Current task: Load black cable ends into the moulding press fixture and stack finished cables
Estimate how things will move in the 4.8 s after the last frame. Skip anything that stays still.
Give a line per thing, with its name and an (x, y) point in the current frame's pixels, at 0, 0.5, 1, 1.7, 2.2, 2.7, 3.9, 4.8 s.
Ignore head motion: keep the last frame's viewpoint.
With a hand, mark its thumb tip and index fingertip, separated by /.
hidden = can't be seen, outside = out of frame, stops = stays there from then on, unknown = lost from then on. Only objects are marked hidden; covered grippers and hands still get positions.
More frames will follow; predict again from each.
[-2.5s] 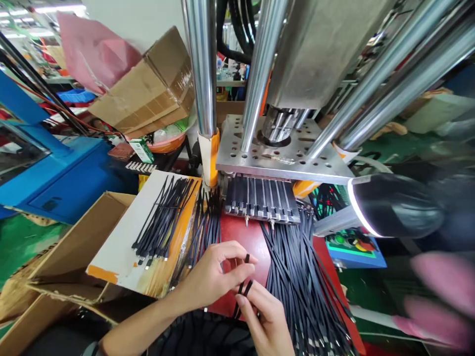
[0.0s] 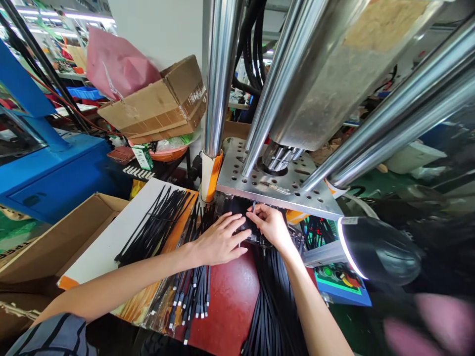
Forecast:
pair of flat black cables: hidden hidden hidden (268, 298) (256, 310) (241, 326) (240, 325) (263, 228)
left hand: (246, 250)/(250, 233) (252, 250)/(251, 224) (252, 202)/(251, 201) (186, 252)/(184, 259) (208, 271)/(203, 286) outside (260, 307)/(251, 306) (256, 211)/(257, 206)
right hand: (246, 211)/(247, 213) (261, 229)/(249, 216) (259, 193)/(252, 187) (271, 304)/(274, 316) unknown

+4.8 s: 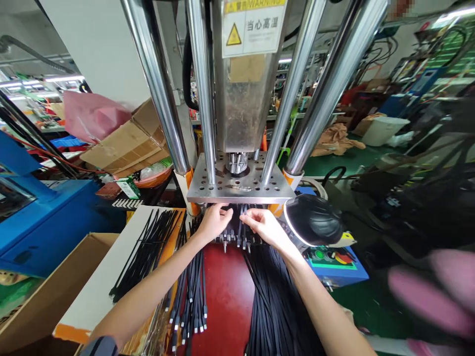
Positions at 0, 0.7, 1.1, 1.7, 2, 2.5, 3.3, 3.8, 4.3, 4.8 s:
pair of flat black cables: (241, 225) (247, 230) (248, 231) (250, 234) hidden hidden hidden hidden hidden hidden
pair of flat black cables: hidden hidden hidden hidden hidden hidden (255, 293) (222, 306) (238, 337) (225, 326)
left hand: (233, 212)/(234, 208) (243, 238)/(244, 234) (245, 250)/(247, 234) (251, 251)/(248, 227) (246, 225)/(244, 210) (240, 208)/(243, 210) (195, 259)/(190, 267) (231, 321)/(222, 343) outside (239, 287)/(236, 294)
right hand: (241, 215)/(252, 225) (241, 208)/(249, 218) (242, 208)/(244, 216) (257, 228)/(245, 218) (249, 210)/(244, 204) (250, 204)/(245, 197) (260, 306)/(264, 315) (222, 342)/outside (231, 319)/(230, 345) (225, 331)/(217, 338)

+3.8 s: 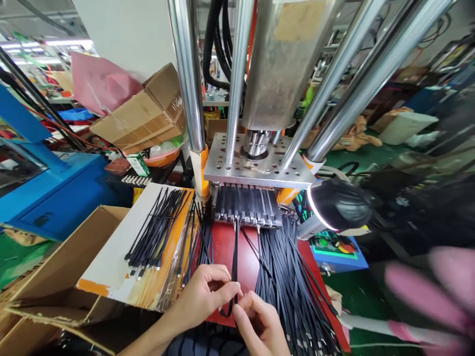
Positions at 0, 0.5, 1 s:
pair of flat black cables: (235, 277) (250, 304) (238, 293)
left hand: (246, 289)/(235, 306) outside (255, 261)/(250, 268)
right hand: (235, 305)/(241, 327) (247, 287)/(243, 309) (236, 298)/(228, 302)

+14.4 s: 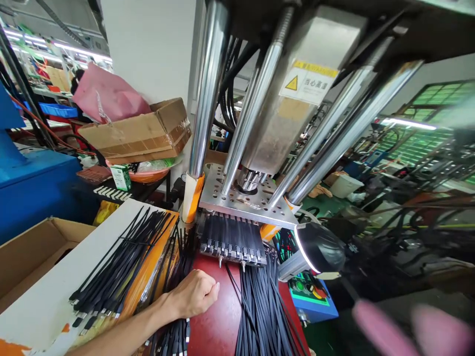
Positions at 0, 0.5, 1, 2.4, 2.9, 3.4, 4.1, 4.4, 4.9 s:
bunch of moulded black cables: hidden hidden hidden outside (142, 335) (128, 253) stops
left hand: (217, 285)/(202, 297) (217, 299)/(208, 311) (215, 271)/(208, 290) outside unknown

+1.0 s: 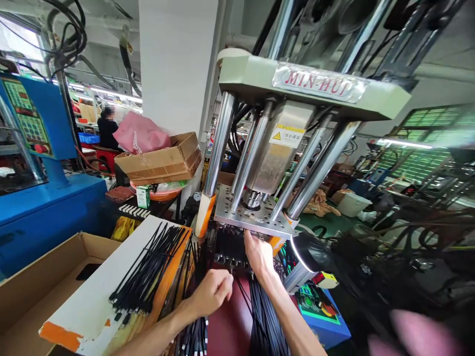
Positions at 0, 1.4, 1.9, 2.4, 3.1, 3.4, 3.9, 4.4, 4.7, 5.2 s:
bunch of moulded black cables: hidden outside (177, 321) (155, 261) stops
flat black cable: hidden hidden hidden hidden hidden hidden (204, 303) (208, 310) (219, 315) (213, 326)
flat black cable: hidden hidden hidden hidden hidden (247, 304) (247, 304) (251, 311) (242, 319) (216, 327)
left hand: (229, 276)/(224, 294) outside unknown
right hand: (246, 238)/(246, 236) outside (172, 312)/(160, 316) (181, 260)/(184, 257) (213, 333)/(211, 335) (222, 329)/(223, 326) (210, 318)/(210, 323) (247, 323)/(250, 330) (242, 319)/(245, 336) (227, 345)/outside

